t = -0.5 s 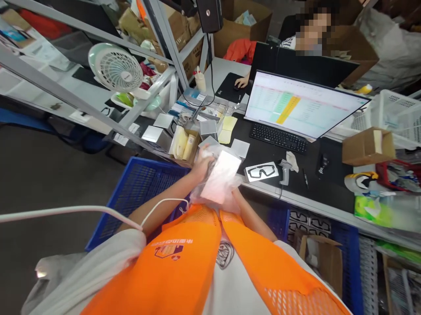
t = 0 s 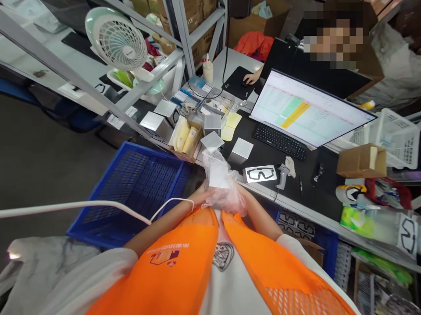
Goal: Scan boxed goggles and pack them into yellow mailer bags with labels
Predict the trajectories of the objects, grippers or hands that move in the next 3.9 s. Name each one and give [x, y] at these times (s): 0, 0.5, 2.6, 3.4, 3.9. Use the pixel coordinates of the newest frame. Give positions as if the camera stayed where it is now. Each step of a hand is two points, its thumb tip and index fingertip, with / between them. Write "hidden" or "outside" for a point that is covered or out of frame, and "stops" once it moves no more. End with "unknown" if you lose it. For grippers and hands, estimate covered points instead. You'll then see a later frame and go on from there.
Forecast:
translucent plastic bag: [224, 188] [230, 185] [231, 152] [227, 163] [226, 162]
silver goggles box: [219, 174] [222, 162] [203, 133] stops
left hand: [216, 187]/[212, 174] [214, 160]/[213, 160] [219, 164]/[216, 143] [218, 156]/[221, 147] [217, 149]/[218, 149]
right hand: [214, 169]/[211, 171] [223, 164]/[228, 163] [232, 138]/[232, 142] [223, 144]/[222, 144] [220, 143]/[222, 142]

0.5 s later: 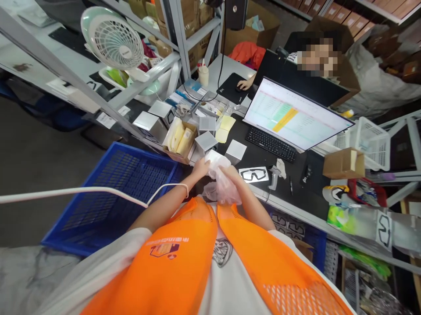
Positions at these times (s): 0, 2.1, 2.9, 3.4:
translucent plastic bag: [224, 186] [226, 153] [221, 164] [220, 163]
silver goggles box: [216, 163] [198, 135] stops
left hand: [208, 161]/[207, 161] [214, 165]/[210, 144] [213, 157]/[215, 149] [211, 150]/[213, 150]
right hand: [218, 165]/[222, 165] [226, 140]/[226, 143] [217, 145]/[216, 145] [215, 144]/[216, 144]

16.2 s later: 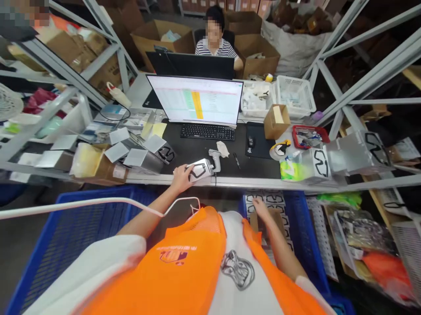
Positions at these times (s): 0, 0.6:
left hand: [193, 179]/[192, 164] [195, 188]/[189, 174]
right hand: [251, 198]/[250, 200] [240, 172]/[239, 175]

